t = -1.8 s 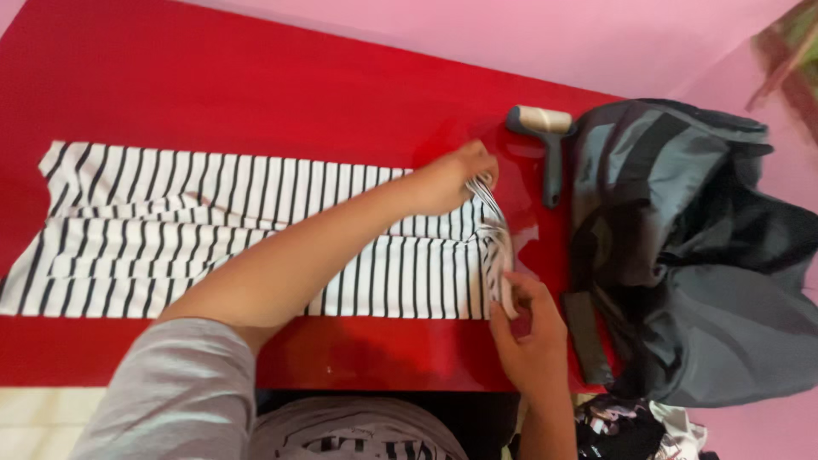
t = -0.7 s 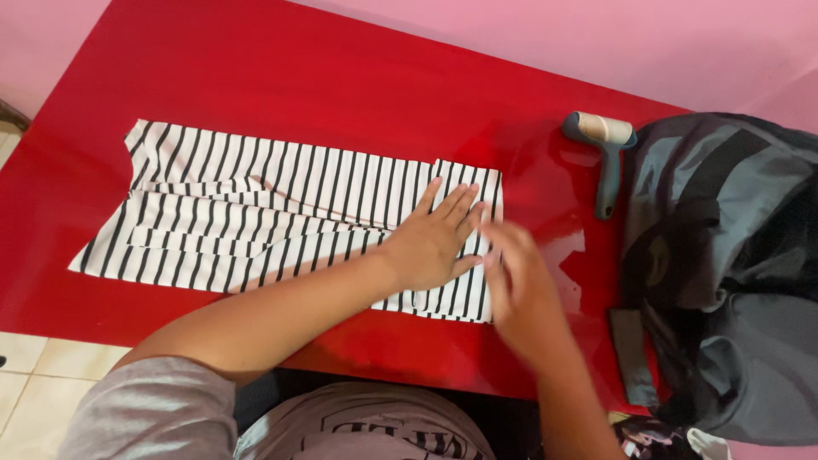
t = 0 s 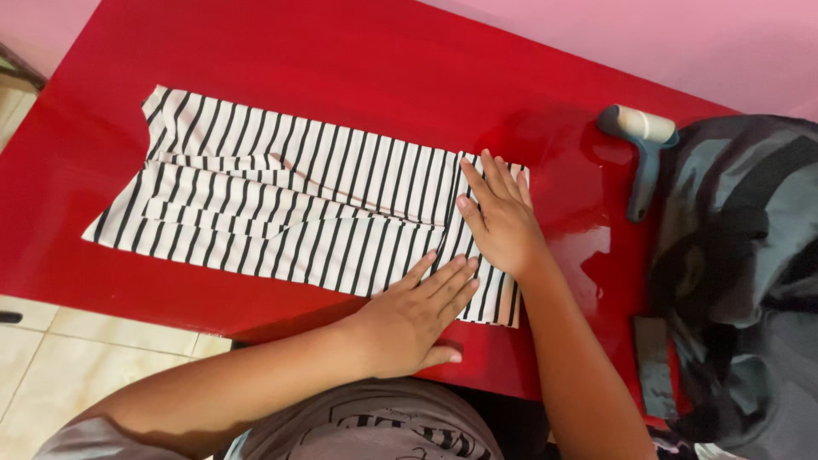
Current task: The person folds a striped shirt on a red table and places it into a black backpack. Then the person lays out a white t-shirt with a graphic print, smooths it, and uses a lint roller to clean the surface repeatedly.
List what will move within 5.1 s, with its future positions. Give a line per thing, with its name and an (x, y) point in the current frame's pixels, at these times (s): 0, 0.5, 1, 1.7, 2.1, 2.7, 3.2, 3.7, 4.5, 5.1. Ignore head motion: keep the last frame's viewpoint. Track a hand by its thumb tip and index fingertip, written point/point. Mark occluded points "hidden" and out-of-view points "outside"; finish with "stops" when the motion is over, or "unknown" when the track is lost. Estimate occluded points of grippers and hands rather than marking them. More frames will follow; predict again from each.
black-and-white striped shirt: (320, 211) (338, 214) (345, 224) (413, 224) (422, 237) (445, 233) (450, 233) (452, 246) (432, 272) (482, 305)
left hand: (462, 357)/(474, 281) (193, 200)/(194, 187) (217, 182)/(169, 156) (390, 208)/(408, 140) (476, 256)/(489, 143) (397, 299)/(402, 265) (385, 283)/(401, 255) (372, 272)/(401, 254) (395, 349)/(382, 345) (478, 252)/(480, 223)
right hand: (463, 196)/(467, 161) (458, 204)/(467, 161) (438, 243)/(459, 179) (441, 215)/(434, 167) (460, 207)/(453, 167) (507, 235)/(515, 208) (491, 289)/(496, 234) (516, 260)/(509, 237) (510, 338)/(499, 300) (571, 297)/(594, 274)

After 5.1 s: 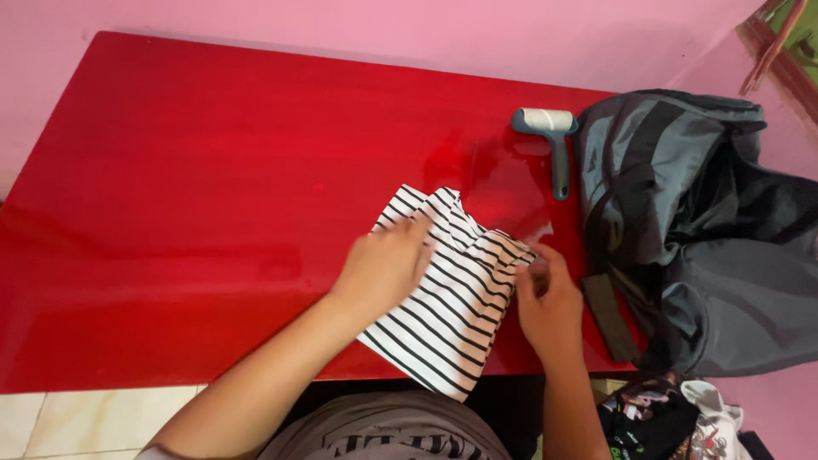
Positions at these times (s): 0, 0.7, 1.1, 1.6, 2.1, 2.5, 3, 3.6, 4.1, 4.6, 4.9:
black-and-white striped shirt: (445, 294) (457, 288) (457, 285) (449, 281) (451, 282) (451, 298) (481, 282) (677, 289) (801, 261) (732, 262) (717, 235)
dark gray-black backpack: (697, 233) (697, 233) (697, 233) (697, 233) (697, 233) (697, 233) (697, 233) (697, 233) (697, 233) (722, 263) (713, 257)
left hand: (429, 246)/(425, 221) (439, 225)/(443, 206) (436, 219)/(440, 196) (448, 241)/(445, 205) (439, 245)/(427, 200) (450, 254)/(464, 234) (494, 227)/(501, 216) (677, 226)/(690, 215) (757, 225)/(775, 189) (696, 189)/(747, 138) (690, 188)/(738, 143)
right hand: (519, 269)/(534, 244) (506, 262)/(516, 242) (508, 259)/(528, 228) (452, 278)/(477, 235) (481, 285)/(515, 243) (470, 304)/(497, 248) (548, 281)/(547, 244) (657, 308)/(666, 272) (777, 250)/(786, 239) (711, 272)/(718, 246) (705, 204)/(715, 175)

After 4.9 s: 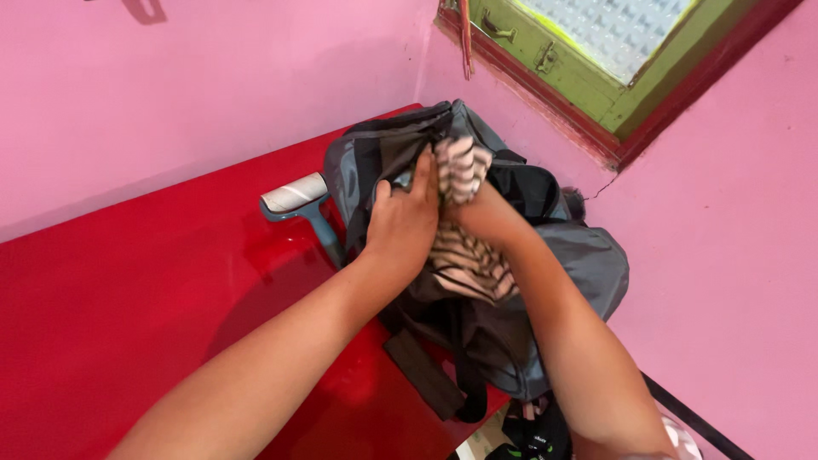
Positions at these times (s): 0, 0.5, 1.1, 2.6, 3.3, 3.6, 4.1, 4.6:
black-and-white striped shirt: (467, 230) (450, 205) (442, 164) (450, 180) (434, 181) (433, 177) (424, 190) (415, 206)
dark gray-black backpack: (473, 249) (469, 240) (466, 235) (475, 229) stops
left hand: (417, 207)/(425, 159) (396, 205)/(403, 149) (426, 199)/(427, 171) (449, 157)/(440, 127) (410, 191)/(422, 147) (443, 221)/(441, 168) (439, 243)/(438, 204) (442, 273)/(443, 230)
right hand: (444, 210)/(438, 183) (433, 176)/(441, 166) (453, 159)/(449, 160) (483, 192)/(477, 161) (455, 193)/(448, 176) (453, 194)/(452, 179) (441, 216)/(438, 172) (456, 253)/(452, 212)

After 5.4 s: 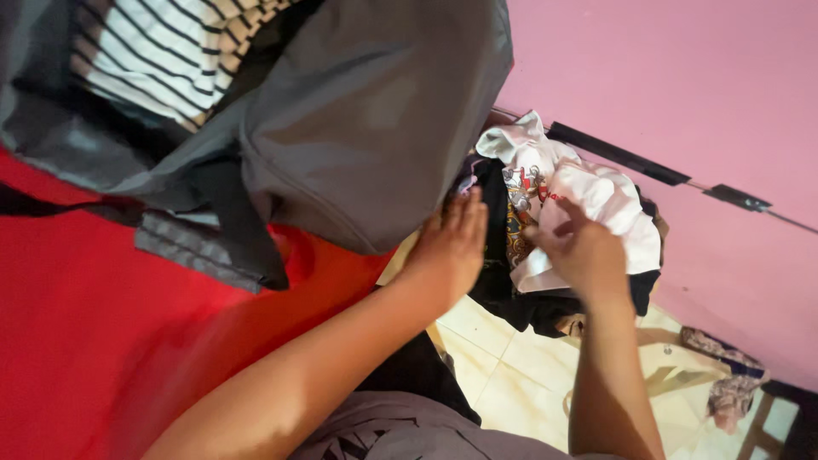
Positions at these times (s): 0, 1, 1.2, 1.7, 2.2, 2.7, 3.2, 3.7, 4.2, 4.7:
white graphic-print t-shirt: (575, 211) (462, 123) (131, 111) outside outside outside outside outside outside outside
left hand: (465, 240)/(478, 199) (478, 147)/(490, 116) unknown
right hand: (531, 234)/(561, 202) (470, 202)/(567, 179) (293, 179)/(300, 151) outside outside outside outside outside outside outside

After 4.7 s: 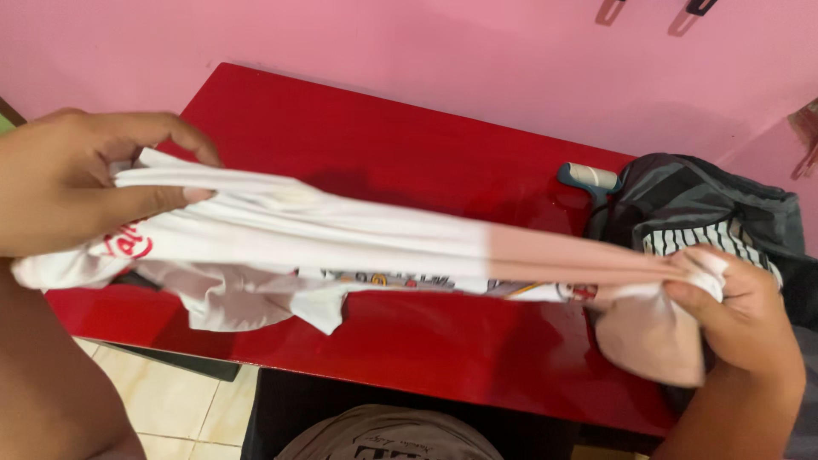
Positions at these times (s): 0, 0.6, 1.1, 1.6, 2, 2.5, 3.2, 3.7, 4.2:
white graphic-print t-shirt: (383, 256) (399, 277) (394, 271) (393, 265) (399, 273) (399, 282) (378, 285) (374, 283) (390, 255)
left hand: (203, 199)/(213, 172) (263, 155)/(265, 144) (259, 216)/(254, 197) (245, 293)/(234, 290) (168, 242)/(175, 230) (198, 276)/(156, 219) (135, 326)/(113, 278) (311, 188)/(299, 160) (327, 151)/(309, 118)
right hand: (668, 284)/(663, 271) (577, 222)/(588, 221) (549, 298)/(564, 265) (559, 342)/(566, 321) (643, 336)/(647, 336) (619, 361)/(625, 331) (618, 361)/(629, 351) (460, 233)/(474, 203) (483, 198)/(496, 168)

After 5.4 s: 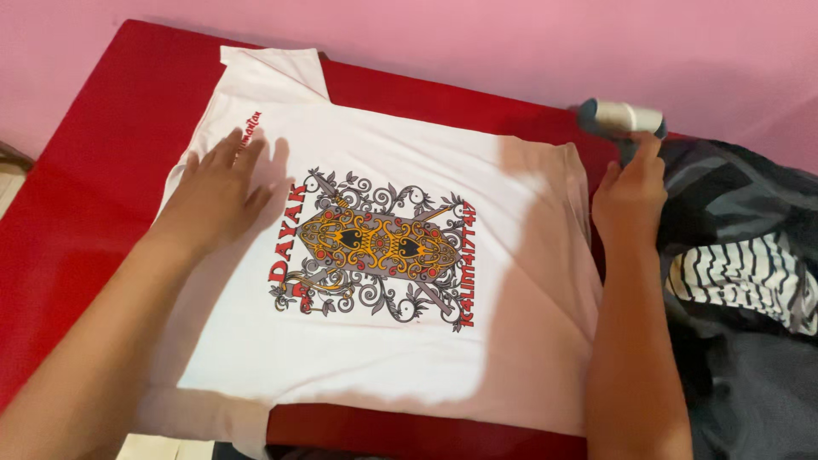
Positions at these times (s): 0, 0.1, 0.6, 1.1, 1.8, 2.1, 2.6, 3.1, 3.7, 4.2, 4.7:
lint roller with teal handle: (624, 130) (583, 127) (583, 133) (559, 126) (228, 226) (85, 256) (137, 293) (118, 315) (123, 327) (144, 295) (144, 286)
left hand: (265, 192)/(252, 140) (244, 232)/(222, 174) (215, 293)/(188, 252) (225, 305)/(202, 260) (200, 306)/(177, 256) (65, 331)/(15, 293) (87, 355)/(74, 300) (69, 374)/(59, 327) (67, 400)/(67, 353) (100, 354)/(90, 310) (106, 343)/(92, 299)
right hand: (609, 166)/(634, 136) (579, 166)/(601, 136) (583, 168)/(593, 151) (542, 168)/(560, 140) (210, 360)/(192, 269) (221, 376)/(182, 306) (228, 370)/(198, 310) (226, 370)/(200, 314) (250, 334)/(226, 284) (261, 315)/(239, 263) (262, 314)/(242, 262)

